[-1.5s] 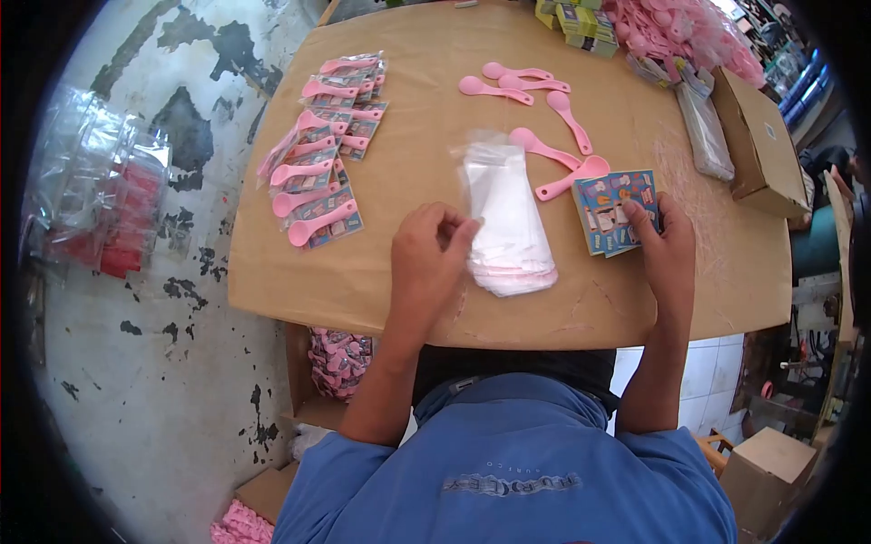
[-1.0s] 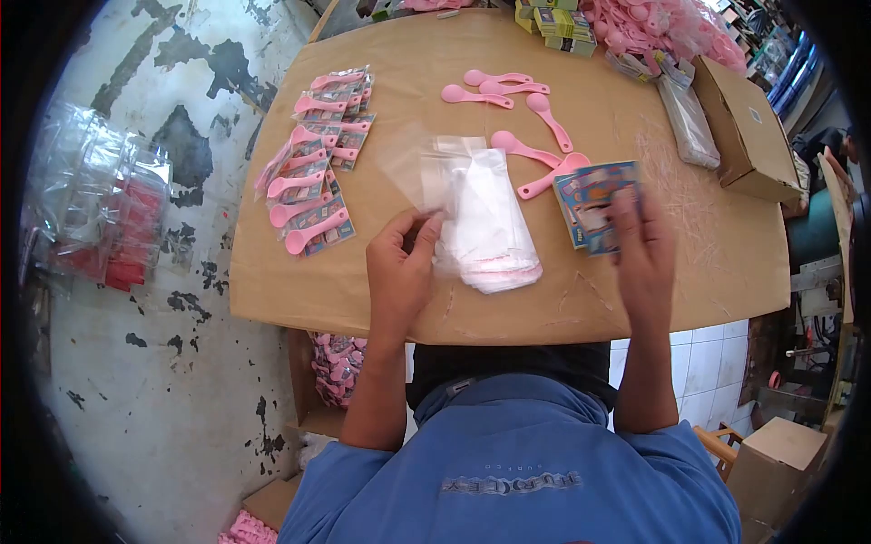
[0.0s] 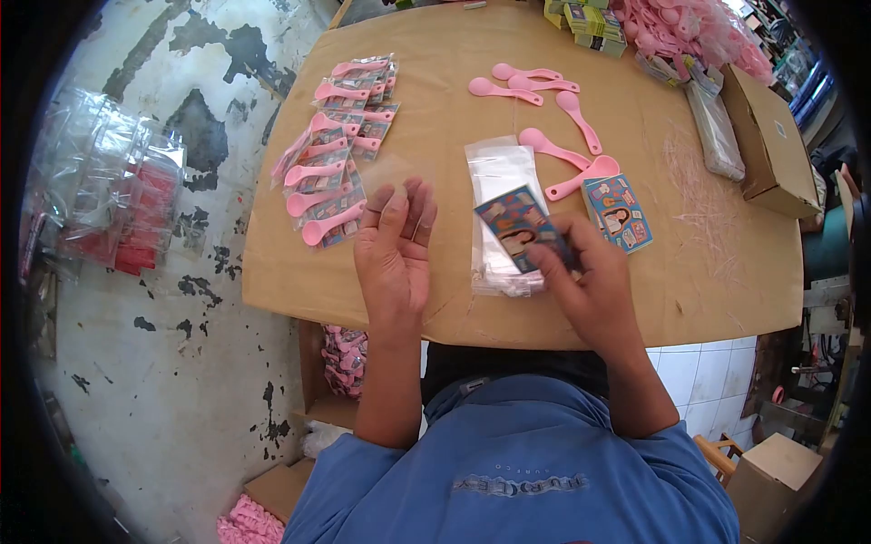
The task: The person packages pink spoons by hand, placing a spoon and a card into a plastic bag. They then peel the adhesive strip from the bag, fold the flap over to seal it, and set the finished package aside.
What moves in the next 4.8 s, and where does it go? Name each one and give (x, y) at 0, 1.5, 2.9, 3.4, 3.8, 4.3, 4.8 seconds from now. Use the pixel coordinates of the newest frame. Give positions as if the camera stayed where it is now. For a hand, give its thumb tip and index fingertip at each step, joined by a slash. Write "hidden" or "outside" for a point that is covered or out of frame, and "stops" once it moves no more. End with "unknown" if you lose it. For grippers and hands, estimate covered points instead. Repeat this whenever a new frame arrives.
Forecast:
clear plastic bag: (385, 190) (491, 227) (414, 262) (386, 239) (438, 235) (466, 245) (504, 247)
blue illustrated card: (525, 231) (494, 232) (396, 254) (370, 233) (420, 227) (451, 236) (491, 240)
pink plastic spoon: (578, 120) (578, 120) (577, 117) (550, 207) (524, 266) (487, 255) (479, 222)
left hand: (390, 202)/(390, 186) (506, 238)/(492, 190) (372, 231)/(380, 201) (324, 219)/(343, 186) (374, 212)/(395, 175) (407, 213)/(436, 175) (457, 208)/(489, 178)
right hand: (537, 250)/(539, 237) (543, 241)/(537, 230) (594, 137)/(604, 132) (597, 228)/(581, 218) (571, 282)/(556, 272) (549, 289)/(539, 257) (540, 276)/(555, 232)

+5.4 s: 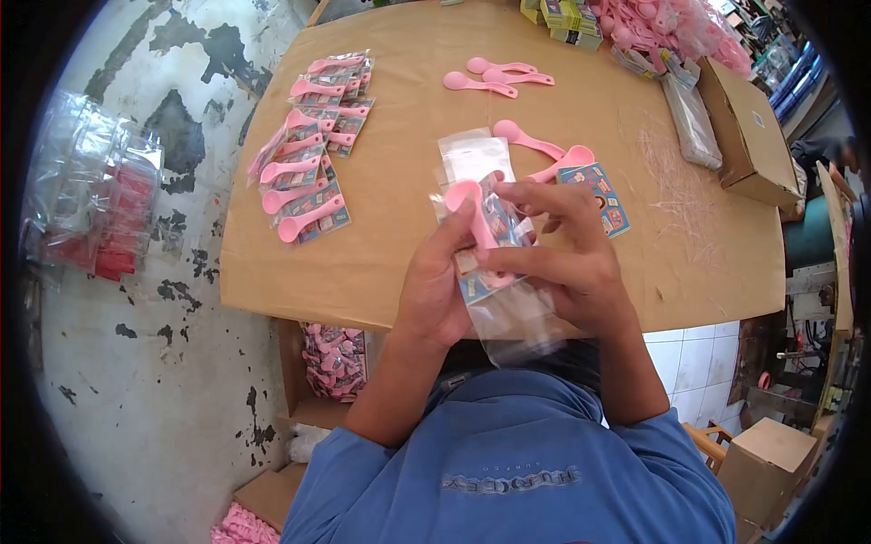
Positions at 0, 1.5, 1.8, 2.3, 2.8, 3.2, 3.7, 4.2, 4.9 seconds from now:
clear plastic bag: (490, 265) (535, 267) (490, 262) (516, 250) (534, 259) (529, 275) (539, 262) (271, 152) (291, 133)
blue illustrated card: (485, 248) (523, 280) (490, 263) (516, 250) (534, 262) (532, 271) (540, 262) (276, 152) (296, 134)
pink plastic spoon: (478, 224) hidden (495, 228) (523, 214) hidden hidden hidden (265, 152) (291, 132)
thin adhesive backing strip: hidden (582, 222) (759, 272) hidden hidden hidden hidden hidden hidden
clear plastic bag: hidden hidden hidden hidden hidden hidden hidden (492, 202) (469, 183)
blue illustrated card: (597, 199) (597, 199) (597, 199) (597, 199) (597, 199) (597, 199) (597, 199) (597, 199) (625, 187)
left hand: (458, 198)/(499, 176) (532, 276)/(528, 210) (488, 241)/(481, 195) (526, 228)/(521, 194) (517, 233)/(520, 213) (484, 256)/(489, 245) (516, 279)/(519, 234) (315, 168)/(300, 139) (445, 206)/(435, 213)
right hand: (524, 260)/(491, 247) (595, 187)/(599, 172) (775, 244)/(765, 230) (608, 225)/(601, 201) (587, 226)/(579, 217) (582, 257)/(573, 261) (555, 265)/(575, 212) (593, 228)/(599, 201) (619, 193)/(623, 204)

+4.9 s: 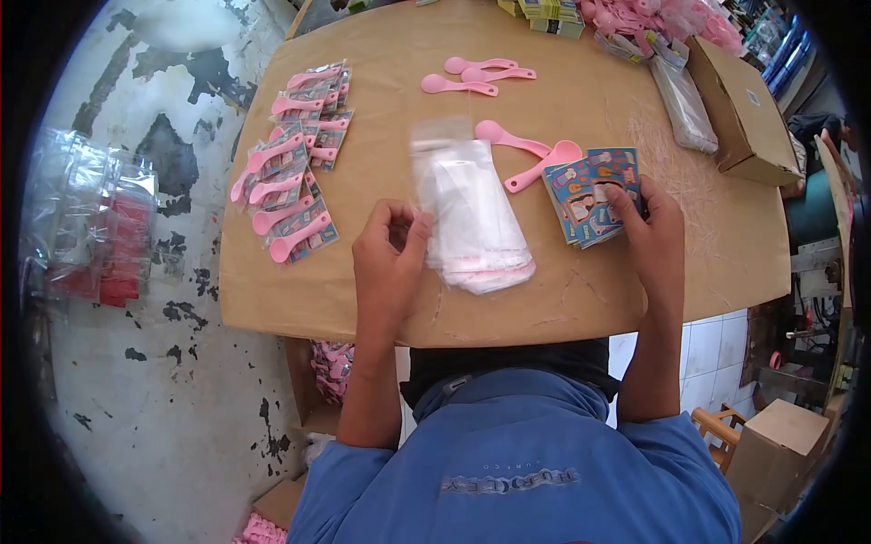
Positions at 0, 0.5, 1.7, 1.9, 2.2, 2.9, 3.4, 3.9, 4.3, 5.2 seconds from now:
clear plastic bag: (446, 194) (388, 209) (413, 219) (420, 220) (432, 230) (471, 236) (463, 241) (431, 244) (360, 260) (388, 236)
blue illustrated card: (614, 184) (632, 193) (535, 236) (525, 231) (513, 238) (472, 231) (457, 235) (429, 238) (367, 251) (378, 225)
pink plastic spoon: (509, 140) (509, 140) (509, 140) (509, 140) (509, 140) (509, 140) (509, 140) (509, 140) (509, 140) (463, 250)
left hand: (428, 217)/(418, 225) (393, 210)/(381, 209) (412, 211)/(412, 197) (419, 210)/(418, 198) (428, 213)/(426, 196) (473, 234)/(464, 206) (449, 208)/(410, 151) (424, 212)/(421, 165) (338, 225)/(350, 189) (333, 213)/(354, 170)
right hand: (608, 189)/(614, 199) (637, 197)/(617, 192) (540, 244)/(540, 243) (535, 244)/(533, 244) (523, 255)/(521, 247) (508, 248)/(519, 232) (500, 254)/(509, 250) (490, 262)/(505, 236) (536, 139)/(544, 129) (508, 273)/(490, 252)

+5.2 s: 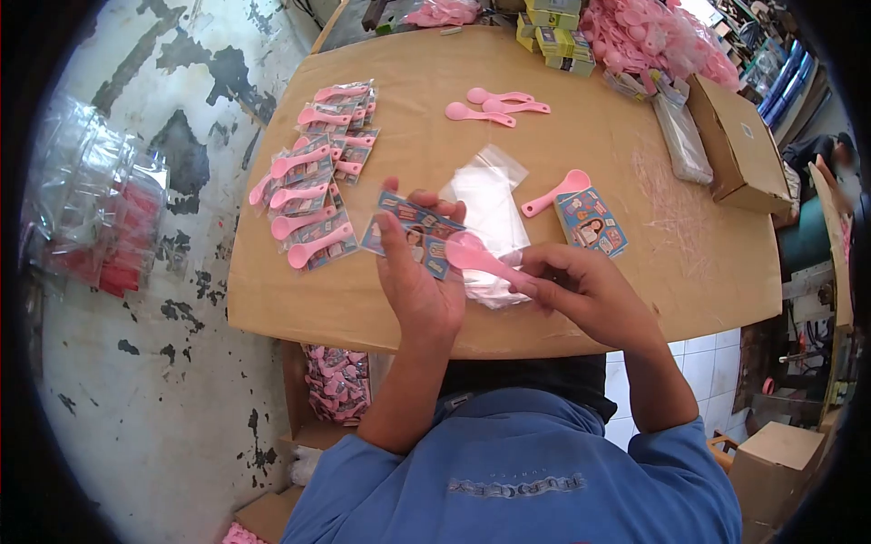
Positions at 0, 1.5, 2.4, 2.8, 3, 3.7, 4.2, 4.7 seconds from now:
clear plastic bag: (429, 241) (491, 263) (523, 273) (536, 281) (543, 274) (532, 280) (517, 277) (524, 271)
blue illustrated card: (412, 234) (481, 246) (521, 287) (535, 297) (536, 300) (531, 299) (516, 280) (524, 274)
pink plastic spoon: (487, 262) (472, 228) (512, 326) hidden hidden hidden (521, 245) (527, 242)
left hand: (372, 218)/(389, 182) (465, 204)/(506, 185) (532, 250)/(525, 206) (546, 275)/(535, 211) (550, 278)/(543, 217) (539, 276)/(531, 216) (524, 247)/(522, 222) (508, 247)/(513, 224)
right hand: (528, 284)/(511, 265) (552, 251)/(524, 232) (565, 233)/(577, 201) (561, 223)/(567, 207) (583, 214)/(591, 202) (559, 224)/(561, 210) (653, 214)/(659, 208) (553, 244)/(547, 237)

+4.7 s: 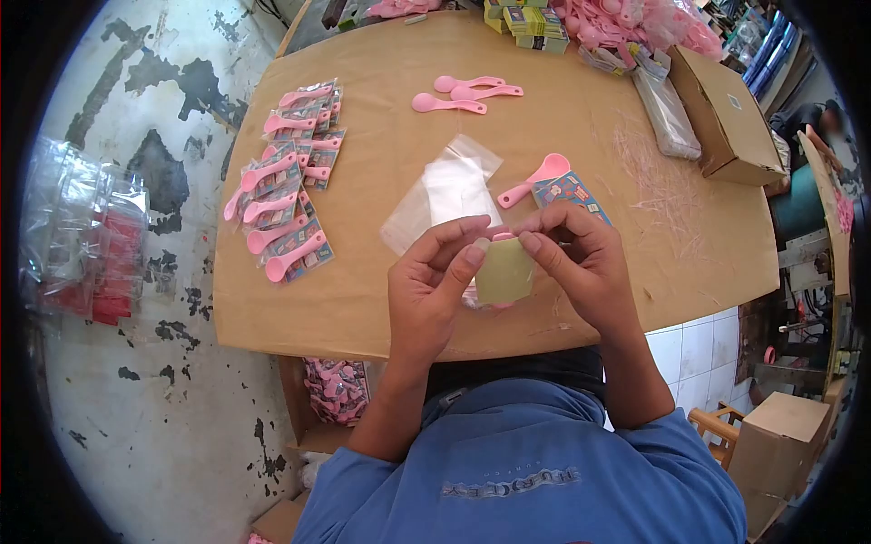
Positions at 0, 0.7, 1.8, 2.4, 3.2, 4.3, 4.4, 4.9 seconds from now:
clear plastic bag: (502, 268) (511, 292) (381, 216) (277, 164) stops
blue illustrated card: (504, 271) (511, 292) (375, 213) (283, 165) stops
pink plastic spoon: (502, 238) (510, 334) (357, 200) (277, 163) stops
clear plastic bag: hidden hidden hidden (419, 207) (417, 213) (435, 233) (435, 234) (473, 235)
blue illustrated card: (570, 201) (570, 201) (570, 201) (570, 201) (603, 180) (512, 240) (505, 250) (478, 237)
left hand: (480, 248)/(485, 222) (474, 264)/(477, 260) (356, 235)/(333, 201) (411, 217)/(394, 194) (404, 206)/(402, 213) (437, 225)/(431, 195) (440, 227)/(435, 197) (474, 242)/(472, 214)
right hand: (528, 241)/(522, 233) (564, 261)/(552, 268) (596, 257)/(596, 241) (606, 208)/(614, 194) (605, 192)/(603, 202) (523, 258)/(516, 249) (512, 268)/(507, 256) (516, 258)/(519, 246)

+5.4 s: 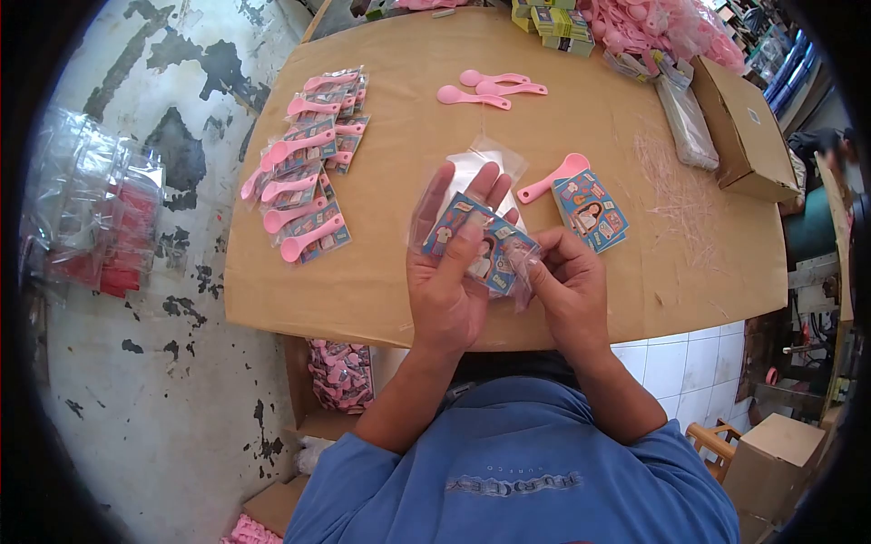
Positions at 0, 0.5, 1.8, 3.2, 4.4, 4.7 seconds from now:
clear plastic bag: (482, 250) (467, 250) (384, 235) (473, 254) (510, 266) (522, 277)
blue illustrated card: (479, 245) (462, 246) (368, 231) (463, 239) (507, 285) (520, 292)
pink plastic spoon: (555, 177) (555, 177) (533, 178) (452, 223) (496, 329) (503, 339)
left hand: (475, 223)/(450, 163) (464, 231)/(445, 169) (318, 221)/(340, 186) (450, 210)/(482, 188) (510, 252)/(504, 210) (522, 272)/(513, 207)
right hand: (523, 258)/(518, 244) (503, 265)/(522, 258) (566, 182)/(569, 162) (506, 297)/(500, 265) (555, 238)/(572, 196) (545, 222)/(546, 201)

